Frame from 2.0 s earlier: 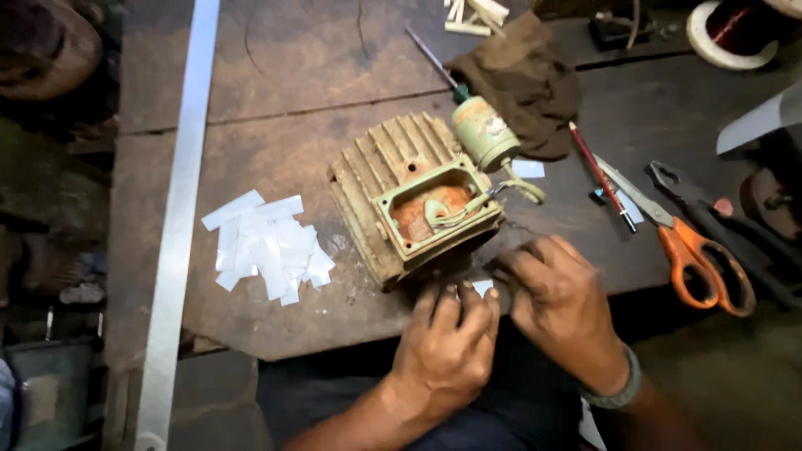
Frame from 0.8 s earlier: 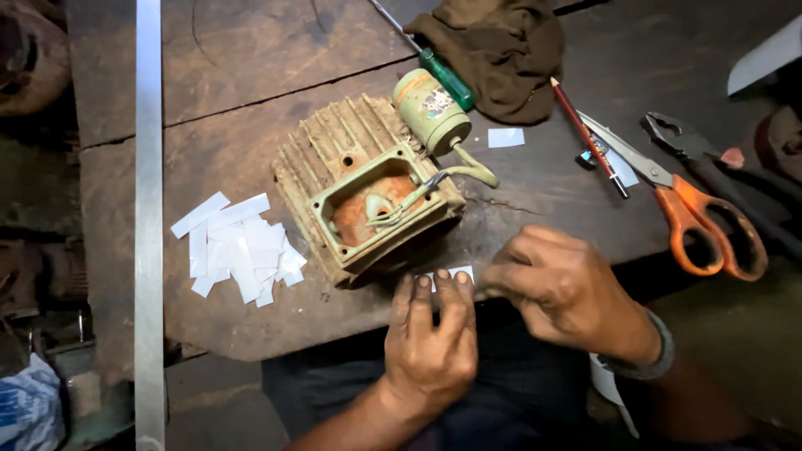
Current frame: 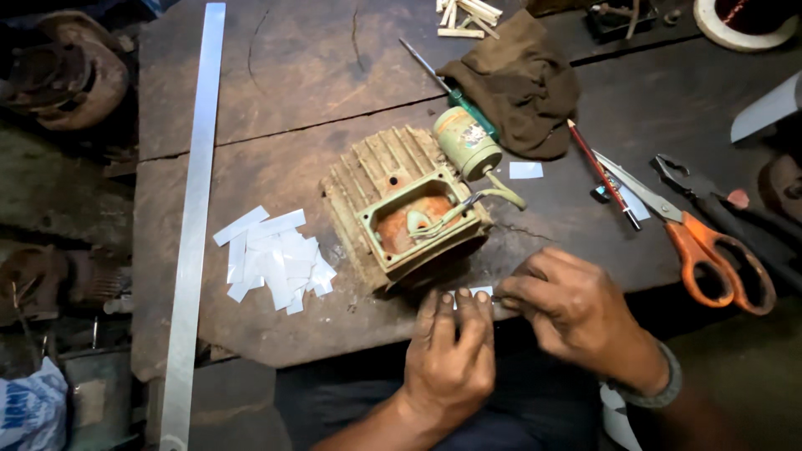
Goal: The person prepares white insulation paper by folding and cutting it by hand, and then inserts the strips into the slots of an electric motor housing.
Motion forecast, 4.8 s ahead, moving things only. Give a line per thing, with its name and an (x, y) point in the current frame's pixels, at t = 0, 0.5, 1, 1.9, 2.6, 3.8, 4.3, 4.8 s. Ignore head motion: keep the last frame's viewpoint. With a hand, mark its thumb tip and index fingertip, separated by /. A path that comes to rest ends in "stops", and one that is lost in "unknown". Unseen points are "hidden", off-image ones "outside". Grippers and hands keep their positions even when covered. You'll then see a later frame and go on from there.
white insulation paper strip: (471, 294) (473, 298) (475, 328) (493, 301) (488, 293) (481, 285) (483, 287) (490, 311)
short hacksaw blade: (497, 299) (500, 298) hidden hidden hidden hidden (514, 299) (513, 246)
left hand: (482, 332)/(479, 295) (482, 338)/(480, 301) (499, 349)/(496, 338) (503, 362)/(492, 334) (530, 333)/(499, 292) (501, 311)/(500, 288) (502, 312)/(501, 288) (508, 337)/(506, 317)
right hand: (525, 307)/(506, 284) (521, 307)/(512, 290) (536, 301)/(535, 289) (529, 315)/(525, 282) (538, 297)/(528, 278) (539, 301)/(523, 276) (543, 302)/(529, 280) (537, 276)/(534, 259)

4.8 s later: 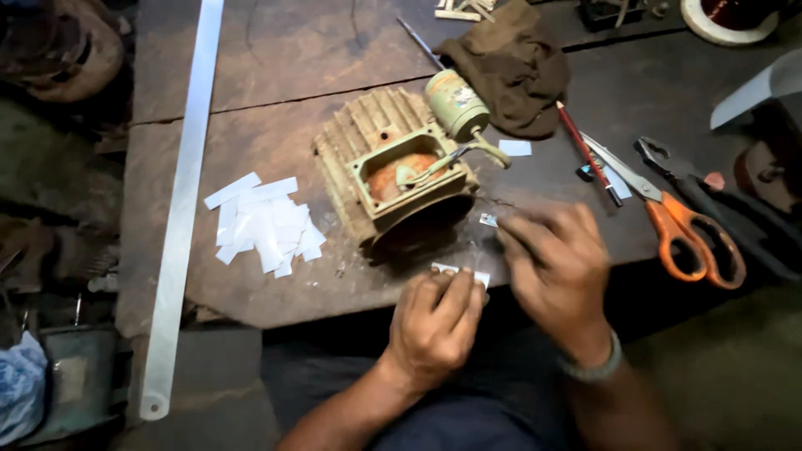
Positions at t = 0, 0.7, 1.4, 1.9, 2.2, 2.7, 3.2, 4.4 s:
white insulation paper strip: (460, 272) (459, 362) (440, 352) (434, 356) (446, 348) (426, 269) (410, 227) hidden
short hacksaw blade: (490, 220) (528, 231) stops
left hand: (477, 300)/(476, 280) (457, 365)/(451, 350) (439, 368)/(441, 334) (436, 363)/(441, 342) (431, 347)/(438, 333) (414, 273)/(413, 259) (412, 247)/(409, 274) (376, 267)/(372, 250)
right hand: (506, 241)/(503, 223) (467, 378)/(465, 359) (441, 363)/(450, 345) (439, 367)/(446, 343) (437, 362)/(444, 324) (427, 284)/(434, 258) (417, 251)/(420, 223) (421, 258)/(440, 256)

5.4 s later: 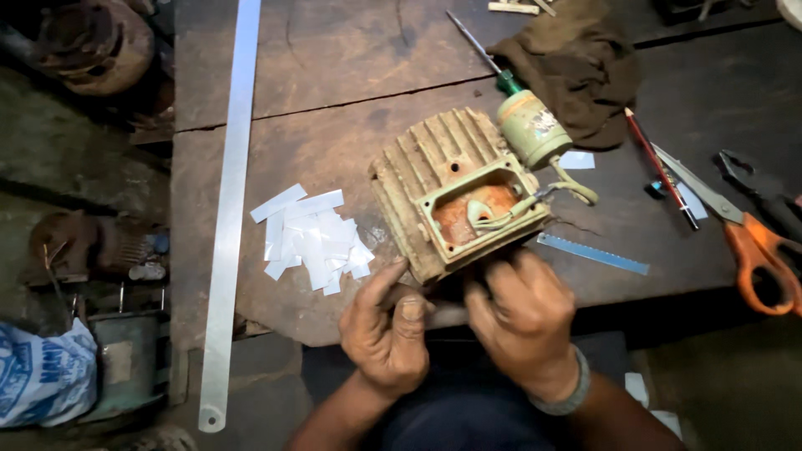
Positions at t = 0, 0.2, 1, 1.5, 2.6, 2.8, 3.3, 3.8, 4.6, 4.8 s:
left hand: (412, 296)/(399, 262) (413, 295)/(398, 261) (408, 291)/(380, 259) (415, 290)/(386, 256) (307, 314)/(297, 289) (299, 309)/(293, 277) (259, 278)/(260, 258) (254, 317)/(262, 293) (374, 335)/(327, 294) (386, 355)/(335, 317)
right hand: (475, 283)/(488, 280) (472, 280)/(487, 275) (489, 265)/(506, 273) (486, 264)/(504, 273) (492, 296)/(508, 292) (466, 443)/(467, 429) outside (611, 389)/(610, 375) (516, 437)/(532, 436) (504, 415)/(509, 409)

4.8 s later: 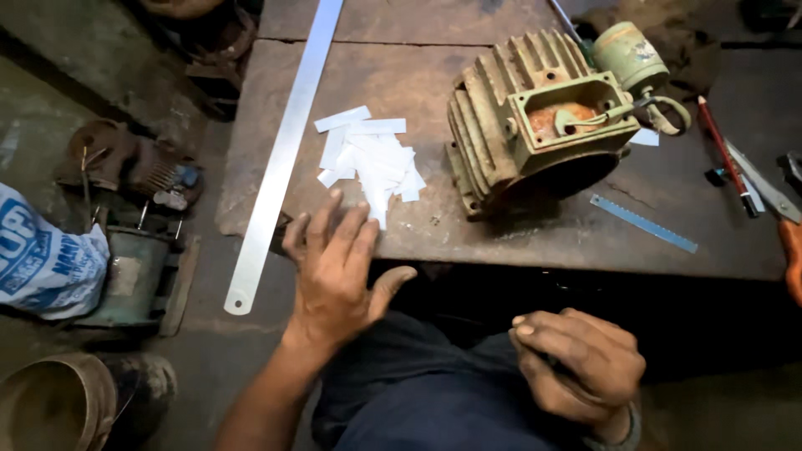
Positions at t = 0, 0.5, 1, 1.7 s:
white insulation paper strip: (376, 208) (385, 205) (382, 218) (395, 237)
left hand: (411, 270)/(373, 222) (393, 255)/(390, 226) (390, 267)/(391, 241) (396, 270)/(398, 256)
right hand: (519, 338)/(529, 324) (509, 363)/(515, 356) (522, 369)/(535, 363) (540, 331)/(546, 320)

